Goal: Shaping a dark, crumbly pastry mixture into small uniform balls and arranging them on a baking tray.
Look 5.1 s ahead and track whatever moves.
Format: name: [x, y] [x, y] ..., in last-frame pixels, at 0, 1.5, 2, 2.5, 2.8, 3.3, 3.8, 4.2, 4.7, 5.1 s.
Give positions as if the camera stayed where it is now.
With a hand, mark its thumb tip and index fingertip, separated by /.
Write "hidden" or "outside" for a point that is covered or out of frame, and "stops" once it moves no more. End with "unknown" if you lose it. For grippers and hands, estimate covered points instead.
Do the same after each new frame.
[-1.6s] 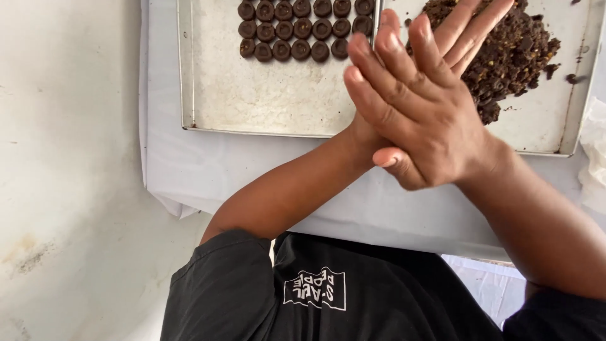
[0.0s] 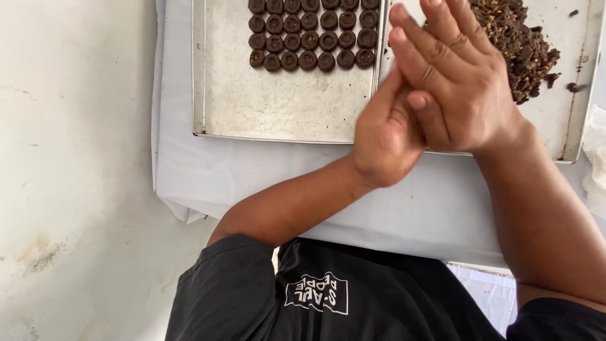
dark chocolate dough ball: hidden [453, 63] [463, 61] [452, 55] [455, 78] hidden hidden hidden [390, 90] [390, 92]
left hand: [405, 69]/[438, 38] [459, 73]/[463, 47] [448, 60]/[457, 37] [438, 50]/[452, 38] [419, 43]/[451, 44] [314, 22]/outside [340, 27]/[428, 8] [326, 27]/[418, 1] [330, 32]/[422, 3] [333, 27]/[421, 4]
right hand: [414, 102]/[385, 41] [467, 63]/[475, 61] [473, 65]/[483, 59] [475, 65]/[493, 34] [449, 83]/[458, 69] [382, 153]/[385, 80] [383, 159]/[373, 92] [380, 164]/[370, 99] [397, 141]/[387, 82] [402, 133]/[388, 87]

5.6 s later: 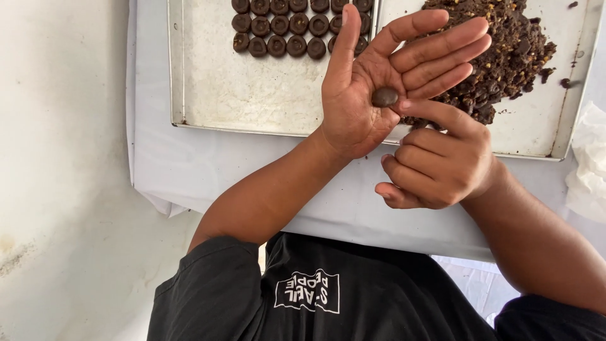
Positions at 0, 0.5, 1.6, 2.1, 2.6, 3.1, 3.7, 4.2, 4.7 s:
dark chocolate dough ball: [384, 97] [383, 99] [386, 103] [385, 104] [388, 112] [388, 113] [438, 72] [451, 73] [448, 67]
left hand: [345, 11]/[447, 19] [340, 12]/[444, 15] [377, 26]/[465, 43] [340, 12]/[463, 7] [330, 15]/outside [330, 9]/[462, 3] [437, 47]/[456, 35] [442, 59]/[443, 55] [443, 68]/[445, 62]
right hand: [382, 190]/[394, 161] [375, 180]/[408, 168] [362, 176]/[396, 171] [395, 174]/[399, 159] [403, 110]/[405, 95] [385, 127]/[398, 91] [426, 80]/[453, 59] [443, 68]/[459, 53] [457, 64]/[454, 57]

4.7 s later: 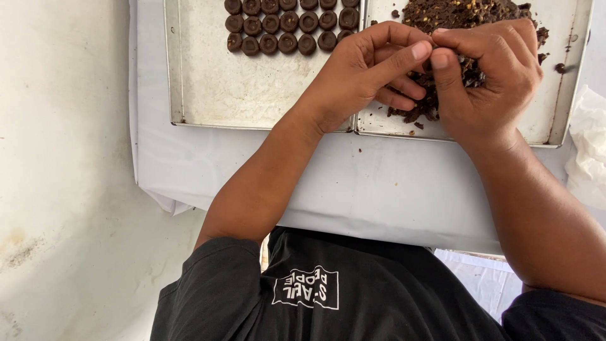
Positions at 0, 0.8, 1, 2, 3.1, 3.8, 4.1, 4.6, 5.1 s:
dark chocolate dough ball: [431, 53] [337, 70] [341, 61] [337, 52] [338, 54] [340, 57] [343, 55] stops
left hand: [424, 53]/[429, 48] [333, 71]/[332, 59] [332, 68]/[332, 55] [306, 59]/[330, 57] [314, 59]/[329, 62] [335, 64]/[330, 61] [331, 57]/[330, 58] [342, 62]/[341, 61] [336, 62]/[338, 62]
right hand: [439, 48]/[438, 42] [454, 48]/[431, 44] [451, 50]/[432, 46] [434, 57]/[418, 60] [426, 62]/[411, 65] [425, 62]/[410, 66] [425, 63]/[408, 67] [425, 62]/[409, 67] [432, 64]/[415, 68]

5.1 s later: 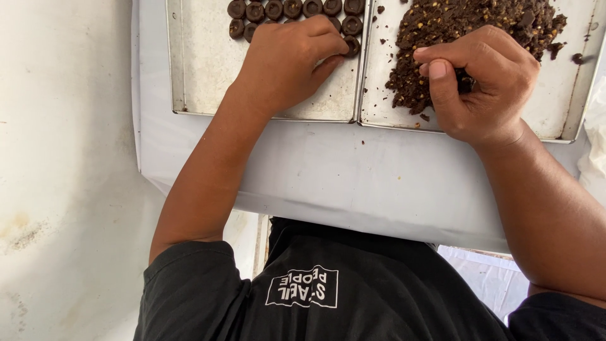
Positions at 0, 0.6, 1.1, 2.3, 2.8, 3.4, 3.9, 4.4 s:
left hand: [339, 53]/[341, 53] [346, 64]/[348, 41] [346, 57]/[352, 43] [345, 62]/[355, 55] [336, 62]/[347, 55] [338, 56]/[349, 50] [341, 60]/[353, 55] [340, 61]/[351, 57]
right hand: [437, 55]/[420, 60] [481, 39]/[452, 43] outside outside outside outside outside outside

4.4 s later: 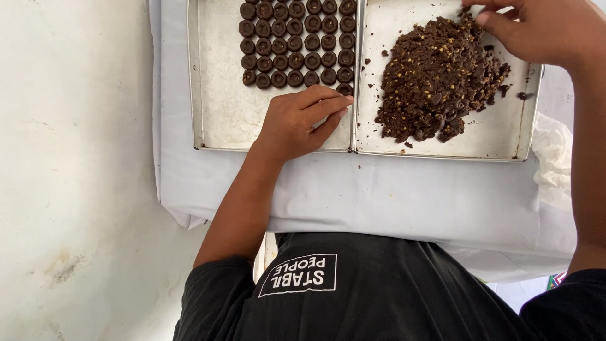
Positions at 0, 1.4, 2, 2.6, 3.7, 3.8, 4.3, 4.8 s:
left hand: [339, 105]/[349, 102] [340, 106]/[350, 102] [342, 102]/[350, 97] [348, 20]/[413, 3] [327, 42]/[394, 20] [316, 41]/[381, 12] [309, 43]/[379, 2] [352, 48]/[422, 31]

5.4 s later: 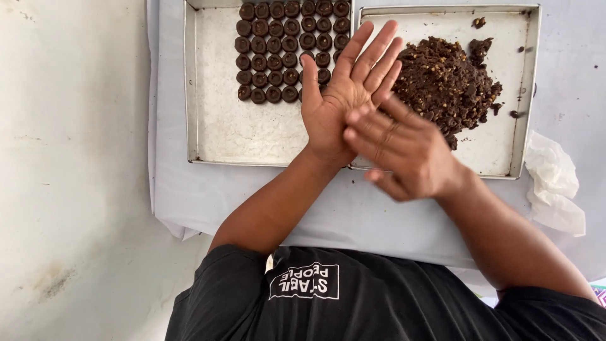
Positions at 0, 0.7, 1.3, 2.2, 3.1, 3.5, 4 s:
dark chocolate dough ball: hidden [417, 94] [419, 93] [414, 90] [387, 123] [377, 136] [375, 126]
left hand: [305, 57]/[371, 25] [384, 73]/[414, 62] [407, 97]/[417, 82] [400, 88]/[417, 80] [379, 75]/[435, 76] [368, 69]/[441, 82] [356, 66]/[436, 70]
right hand: [368, 176]/[346, 136] [415, 101]/[427, 89] [428, 96]/[438, 95] [420, 102]/[427, 83] [393, 115]/[387, 110] [385, 137]/[382, 135] [381, 127]/[376, 124]

